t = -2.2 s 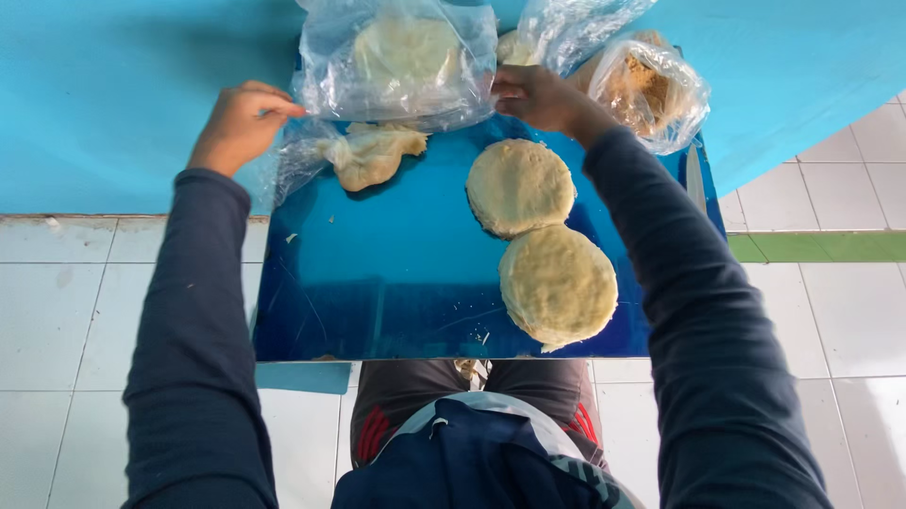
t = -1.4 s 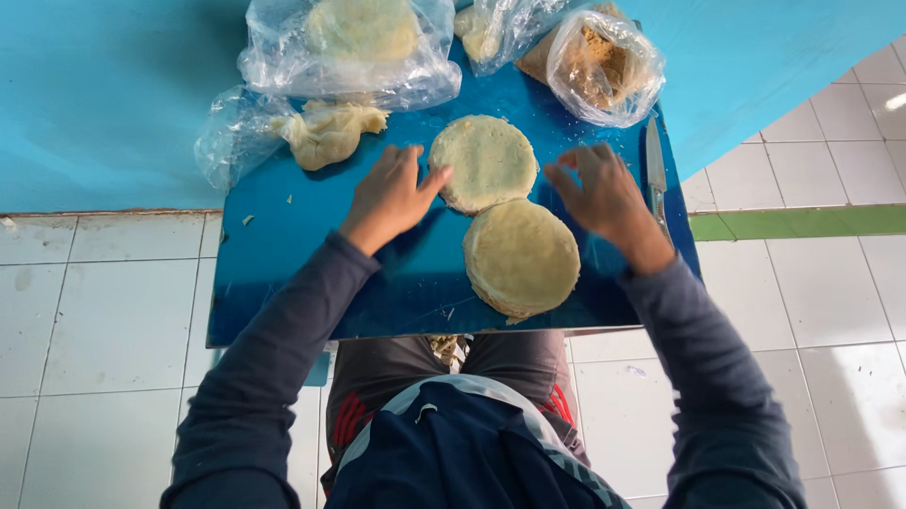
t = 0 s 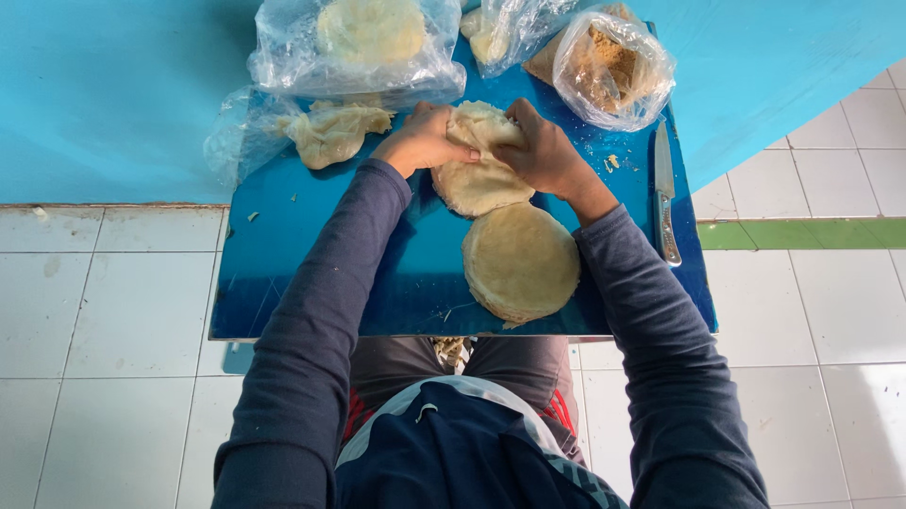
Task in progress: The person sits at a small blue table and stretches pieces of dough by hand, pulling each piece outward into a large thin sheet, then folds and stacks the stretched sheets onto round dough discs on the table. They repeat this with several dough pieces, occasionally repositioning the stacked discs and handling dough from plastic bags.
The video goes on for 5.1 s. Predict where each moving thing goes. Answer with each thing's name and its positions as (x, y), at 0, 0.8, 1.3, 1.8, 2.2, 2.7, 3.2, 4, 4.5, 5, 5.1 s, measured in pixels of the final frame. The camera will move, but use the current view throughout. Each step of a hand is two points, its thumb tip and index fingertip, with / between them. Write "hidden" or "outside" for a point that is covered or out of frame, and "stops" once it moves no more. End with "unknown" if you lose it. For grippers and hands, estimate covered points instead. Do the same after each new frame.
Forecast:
thick stack of round dough wrappers: (481, 160) (311, 228) (277, 239) stops
yellowish stack of round dough wrappers: (521, 263) (521, 263) (521, 263) (521, 263) (517, 264) (490, 182) (439, 157) (437, 156) (440, 158) (447, 172) (440, 171)
left hand: (508, 156)/(480, 93) (272, 218)/(269, 188) (236, 196)/(215, 192) (443, 249)/(421, 212) (512, 249)/(490, 206) (478, 168)/(482, 152) (429, 113)/(429, 109) (441, 146)/(437, 136) (452, 156)/(446, 145) (448, 159)/(439, 144) (454, 162)/(436, 144)
right hand: (471, 145)/(489, 108) (304, 216)/(290, 175) (258, 200)/(256, 170) (503, 237)/(519, 197) (507, 255)/(533, 212) (486, 156)/(494, 114) (434, 163)/(440, 130) (455, 158)/(455, 142) (460, 162)/(466, 152) (465, 161)/(461, 161) (461, 165)/(458, 163)

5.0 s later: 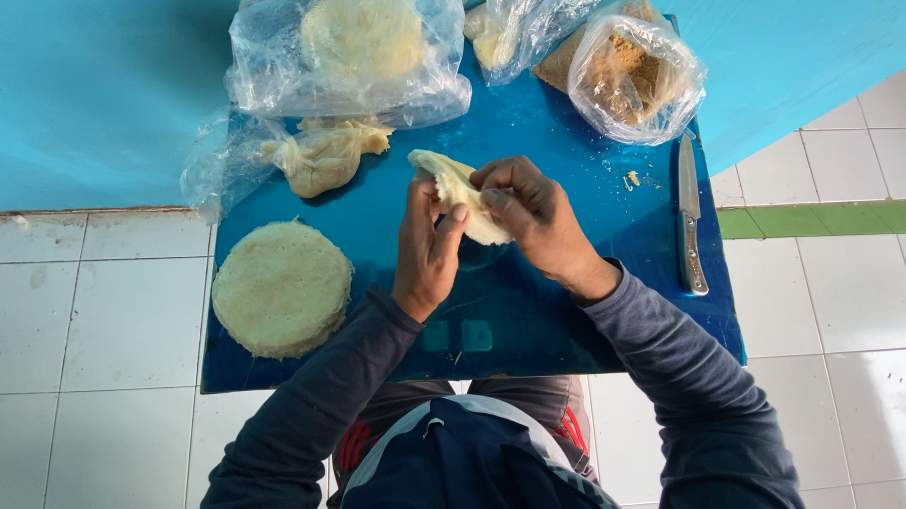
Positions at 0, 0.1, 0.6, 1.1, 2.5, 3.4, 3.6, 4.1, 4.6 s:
yellowish stack of round dough wrappers: (460, 195) (452, 194) (461, 193) (467, 192) (476, 200) (467, 210) (459, 205) (452, 200) (436, 258)
thin round dough sheet: hidden hidden hidden (493, 193) (492, 200) (490, 201) (494, 195) (511, 185) (533, 193)
left hand: (470, 201)/(459, 181) (479, 204)/(455, 181) (487, 214)/(461, 183) (475, 206)/(454, 172) (466, 190)/(446, 177) (454, 166)/(431, 161) (435, 165)/(415, 160) (423, 159)/(403, 143) (377, 251)/(366, 240)
right hand: (488, 197)/(484, 197) (484, 203)/(480, 199) (475, 215)/(486, 195) (499, 173)/(511, 153) (494, 177)/(499, 163) (498, 166)/(496, 164) (509, 159)/(506, 151) (532, 139)/(525, 149) (583, 137)/(564, 146)

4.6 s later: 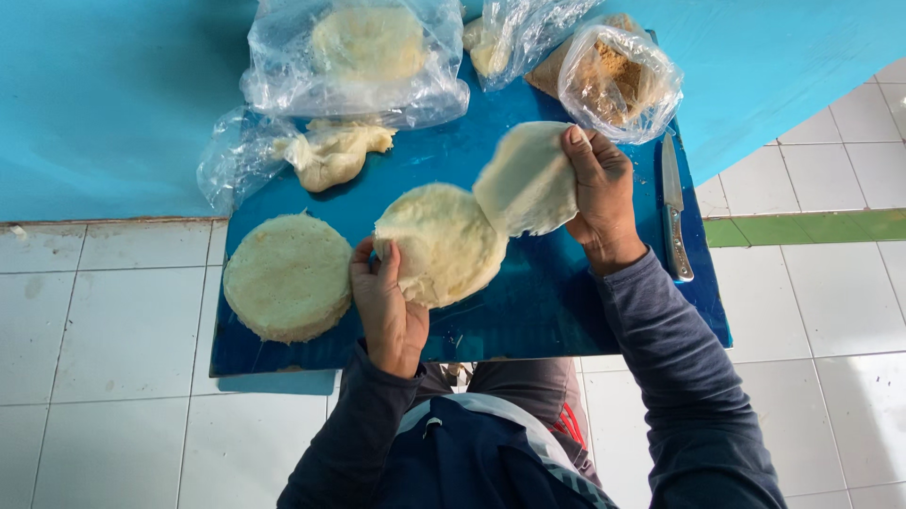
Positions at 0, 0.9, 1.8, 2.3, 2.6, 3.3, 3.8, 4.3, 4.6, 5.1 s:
yellowish stack of round dough wrappers: (440, 245) (430, 262) (423, 268) (433, 274) (437, 285) (420, 279) (425, 275) stops
thin round dough sheet: (529, 180) (519, 171) (502, 187) (502, 187) (502, 187) (502, 187) (502, 187) (502, 187) (502, 187) hidden
thin round dough sheet: hidden hidden hidden (459, 280) (467, 278) (496, 274) (555, 286) (649, 99) (529, 163) (519, 173)
left hand: (386, 233)/(374, 225) (368, 263)/(375, 244) (400, 279)/(397, 266) (426, 294)/(404, 283) (418, 305)/(396, 291) (381, 300)/(355, 284) (379, 290)/(356, 277) (383, 282)/(364, 268) (386, 282)/(370, 268) (373, 281)/(371, 261)
right hand: (575, 121)/(557, 131) (523, 216)/(514, 202) (427, 274)/(434, 267) (463, 266)/(458, 246) (461, 269)/(461, 248) (546, 262)/(535, 260) (623, 275)/(612, 266) (616, 121)/(614, 115) (515, 203)/(506, 194) (489, 222)/(493, 194)

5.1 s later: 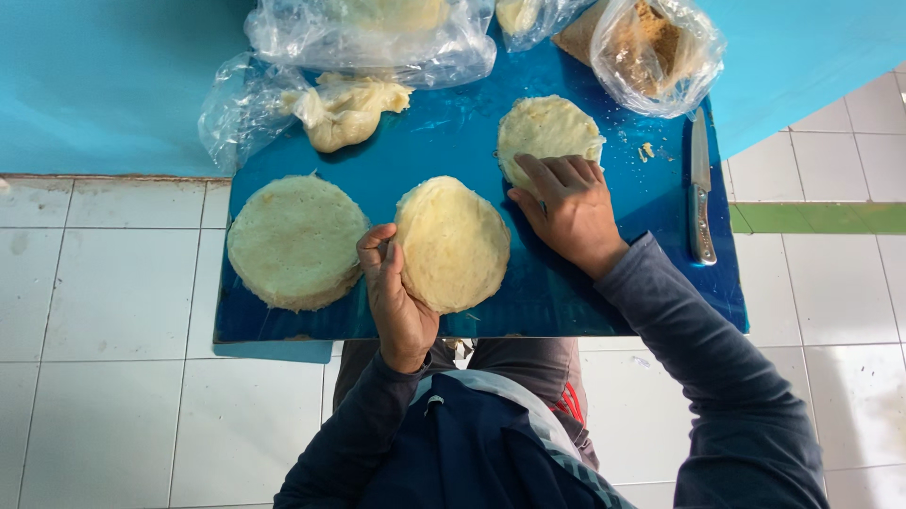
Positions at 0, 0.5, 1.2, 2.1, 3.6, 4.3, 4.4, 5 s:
yellowish stack of round dough wrappers: (452, 245) (462, 244) (474, 246) (473, 249) (459, 254) (443, 254) stops
thin round dough sheet: hidden hidden hidden hidden (501, 255) (568, 244) (627, 227) (558, 123)
left hand: (393, 249)/(389, 228) (438, 270)/(431, 261) (452, 276)/(445, 273) (445, 279)/(441, 272) (420, 270)/(394, 273) (389, 263)/(372, 261) (392, 262)/(376, 259) (399, 265)/(385, 259)
right hand: (516, 192)/(523, 162) (452, 293)/(468, 254) (466, 290)/(462, 278) (474, 280)/(469, 279) (523, 242)/(524, 228) (625, 207)/(611, 202) (675, 199)/(657, 188) (534, 163)/(530, 149)

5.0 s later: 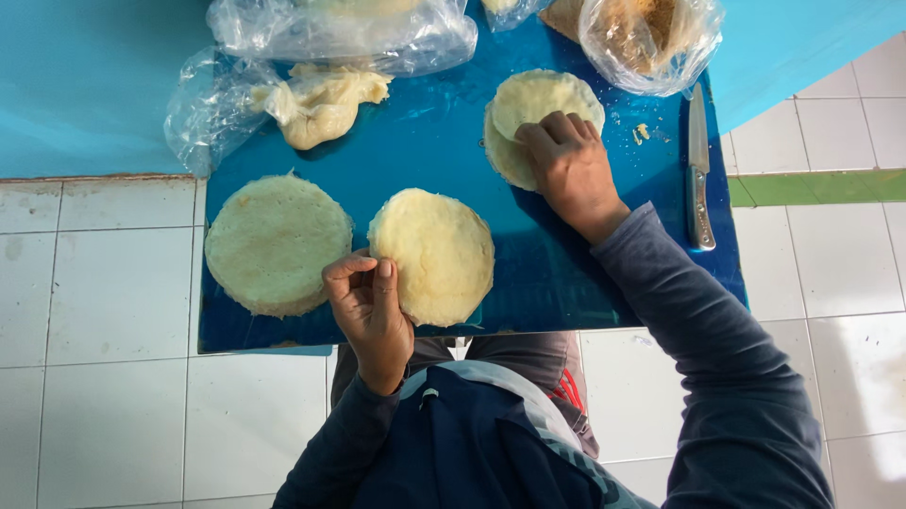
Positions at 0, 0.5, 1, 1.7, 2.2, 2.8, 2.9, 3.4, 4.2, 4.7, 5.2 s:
thin round dough sheet: (546, 110) (531, 123) (505, 145) (505, 145) (505, 145) (505, 145) (505, 145) (505, 145) (505, 145) hidden hidden
thin round dough sheet: hidden hidden hidden hidden (446, 265) (453, 241) (461, 235) (544, 191) (544, 105) (534, 122) (526, 136)
left hand: (386, 269)/(371, 265) (385, 267)/(372, 262) (401, 277)/(388, 248) (437, 301)/(400, 258) (422, 286)/(391, 265) (401, 272)/(375, 266) (398, 272)/(371, 268) (390, 271)/(364, 268) (387, 269)/(367, 267) (387, 267)/(372, 260) (406, 278)/(390, 253)
right hand: (524, 152)/(518, 138) (502, 176)/(507, 158) (433, 329)/(441, 277) (446, 297)/(445, 281) (466, 261)/(456, 246) (472, 212)/(464, 215) (493, 199)/(481, 203) (624, 143)/(613, 147) (534, 157)/(525, 142) (515, 181)/(511, 158) (434, 330)/(440, 276)

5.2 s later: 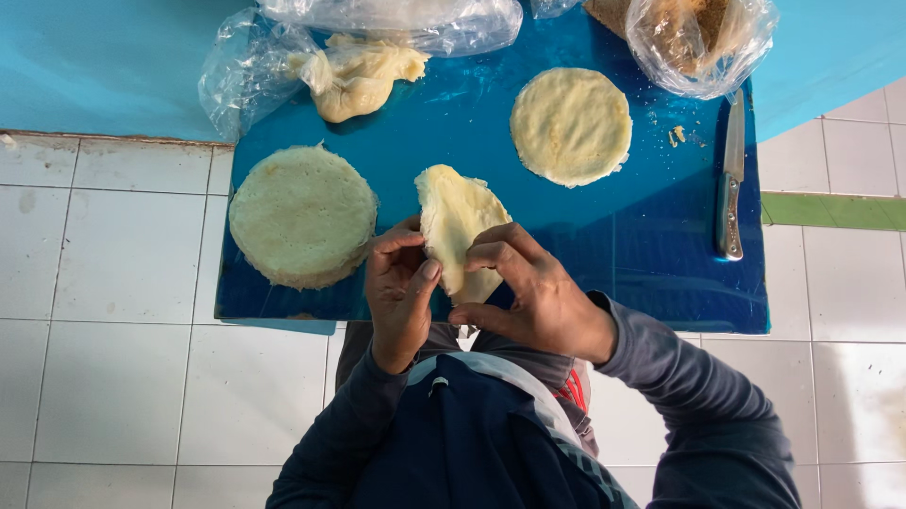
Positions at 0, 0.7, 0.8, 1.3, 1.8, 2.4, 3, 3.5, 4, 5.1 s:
yellowish stack of round dough wrappers: (462, 229) (462, 230) (462, 230) (460, 234) (461, 229) (474, 165) (476, 203) (475, 221) (475, 236) (490, 256)
left hand: (431, 265)/(417, 238) (455, 271)/(430, 239) (455, 272)/(429, 240) (442, 271)/(417, 239) (427, 244)/(403, 226) (398, 209)/(477, 204) (404, 208)/(428, 181) (451, 246)/(458, 241) (468, 269)/(471, 263) (462, 274)/(464, 252)
right hand: (458, 320)/(470, 266) (460, 289)/(464, 269) (468, 282)/(463, 269) (472, 287)/(465, 279) (480, 287)/(476, 239) (529, 213)/(512, 189) (555, 224)/(521, 211) (476, 275)/(496, 243) (510, 268)/(514, 257) (484, 294)/(502, 257)

